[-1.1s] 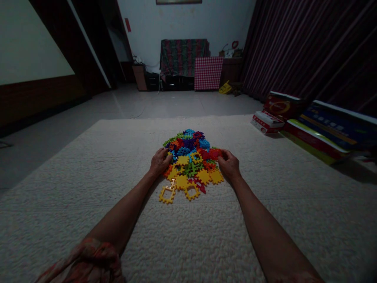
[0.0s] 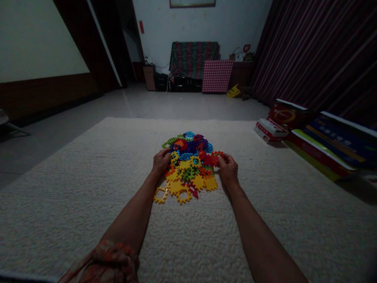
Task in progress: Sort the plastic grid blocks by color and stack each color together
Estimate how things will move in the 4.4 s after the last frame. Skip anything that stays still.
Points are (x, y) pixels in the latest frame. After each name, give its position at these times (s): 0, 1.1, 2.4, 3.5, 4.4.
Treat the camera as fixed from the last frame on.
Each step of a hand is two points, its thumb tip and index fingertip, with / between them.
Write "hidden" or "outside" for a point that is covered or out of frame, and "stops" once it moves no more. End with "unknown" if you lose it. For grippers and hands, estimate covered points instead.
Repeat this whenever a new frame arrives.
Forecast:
orange grid block: (201, 156) hidden (232, 146) stops
solid orange grid block: (180, 145) (180, 145) (180, 142) (234, 149) (230, 145)

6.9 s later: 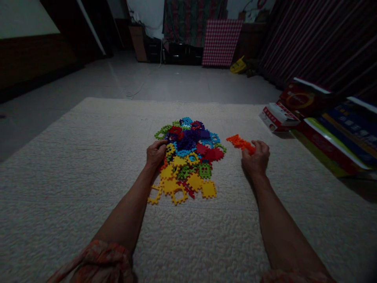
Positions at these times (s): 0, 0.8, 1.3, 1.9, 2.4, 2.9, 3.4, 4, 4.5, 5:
orange frame block: (163, 166) (158, 167) (216, 142) (236, 146) (236, 146) (236, 146) (236, 146) (236, 146) hidden hidden
orange window block: hidden hidden hidden hidden hidden hidden hidden (186, 139) (229, 132) (244, 141)
yellow frame block: (192, 159) (192, 159) (192, 159) (186, 160) (180, 162) (174, 165) stops
left hand: (164, 146)/(167, 142) (157, 142)/(158, 137) (158, 141)/(158, 138) (163, 142)/(162, 136) (155, 138)/(155, 134) (157, 139)/(156, 135) stops
right hand: (245, 149)/(247, 142) (159, 170)/(160, 165) (214, 147)/(214, 139) (184, 159)/(185, 151) (156, 168)/(152, 158) (189, 146)/(187, 144) (186, 143)/(184, 140) (193, 136)/(190, 137) (234, 132)/(231, 134) (253, 136)/(248, 134)

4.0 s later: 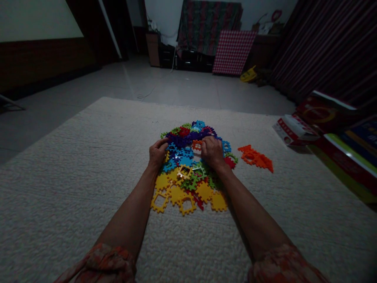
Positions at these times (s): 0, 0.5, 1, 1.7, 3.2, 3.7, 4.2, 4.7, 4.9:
orange window block: (197, 146) (242, 142) (257, 153) (254, 159) hidden hidden hidden hidden hidden
orange grid block: hidden hidden hidden hidden (206, 171) (206, 137) (196, 139) (193, 145) (192, 145)
left hand: (168, 144)/(168, 140) (168, 144)/(168, 140) (168, 145)/(168, 140) (168, 145)/(168, 141) (168, 145)/(168, 140) (171, 135)/(169, 128) unknown
right hand: (204, 143)/(201, 143) (247, 142)/(244, 144) (268, 148)/(262, 146) (211, 164)/(210, 156) (210, 176)/(204, 170) (207, 141)/(205, 138) (199, 143)/(197, 139) (196, 152)/(194, 145) (196, 152)/(194, 147)

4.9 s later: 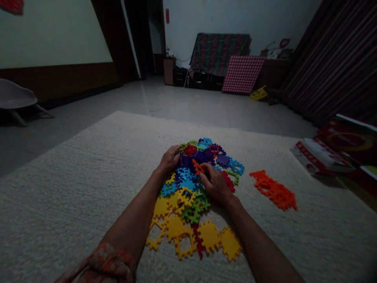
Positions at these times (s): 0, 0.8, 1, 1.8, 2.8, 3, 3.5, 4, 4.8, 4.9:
orange grid block: (197, 167) (252, 160) (276, 170) (274, 182) hidden hidden hidden hidden hidden hidden
orange grid block: hidden hidden hidden hidden (204, 158) (205, 158) (230, 163) (284, 190) (285, 198) hidden
left hand: (178, 154)/(183, 147) (196, 162)/(198, 156) (197, 165)/(198, 158) (189, 164)/(202, 157) (192, 163)/(201, 158) (190, 158)/(199, 154) (163, 165)/(169, 159) (176, 200)/(178, 184) (188, 191)/(187, 178) (188, 189)/(187, 177)
right hand: (201, 174)/(199, 169) (253, 168)/(253, 160) (276, 177)/(278, 170) (204, 167)/(201, 166) (207, 162)/(204, 160) (208, 161)/(205, 160) (237, 162)/(233, 160) (291, 188)/(285, 182) (233, 206)/(229, 199) (228, 207)/(224, 201)

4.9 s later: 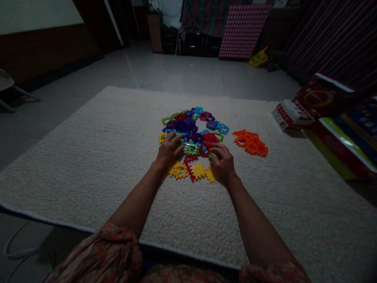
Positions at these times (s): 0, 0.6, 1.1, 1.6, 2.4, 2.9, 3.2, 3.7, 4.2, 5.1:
bunch of orange blocks: (251, 143) (251, 143) (251, 143) (251, 143) (251, 143) (253, 141) (254, 140) (258, 139) stops
left hand: (182, 146)/(181, 138) (162, 138)/(161, 133) (180, 147)/(182, 143) (193, 160)/(199, 153) (189, 138)/(191, 133) (175, 121)/(175, 119) (172, 122)/(174, 122) (171, 120)/(172, 119) (176, 118)/(176, 117) (248, 136)/(256, 125)
right hand: (212, 153)/(209, 150) (203, 159)/(196, 156) (205, 155)/(202, 150) (206, 155)/(203, 150) (220, 145)/(215, 141) (235, 144)/(237, 135) (241, 137)/(242, 132) (238, 133)/(237, 131) unknown

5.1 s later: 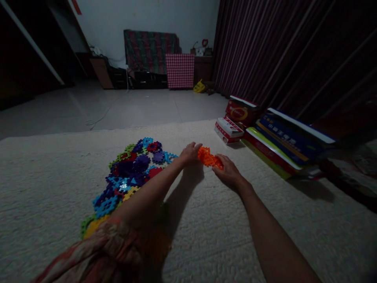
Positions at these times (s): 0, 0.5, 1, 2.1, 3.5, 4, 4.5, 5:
left hand: (198, 160)/(202, 147) (204, 149)/(203, 143) (203, 153)/(204, 146) (197, 148)/(198, 144) (195, 149)/(197, 144) (204, 153)/(203, 148) (198, 146)/(200, 145) (195, 151)/(199, 145)
right hand: (214, 167)/(214, 156) (212, 156)/(211, 147) (209, 158)/(209, 146) (213, 161)/(209, 147) (215, 153)/(215, 143) (216, 150)/(212, 142) (219, 150)/(215, 147) (211, 164)/(206, 155)

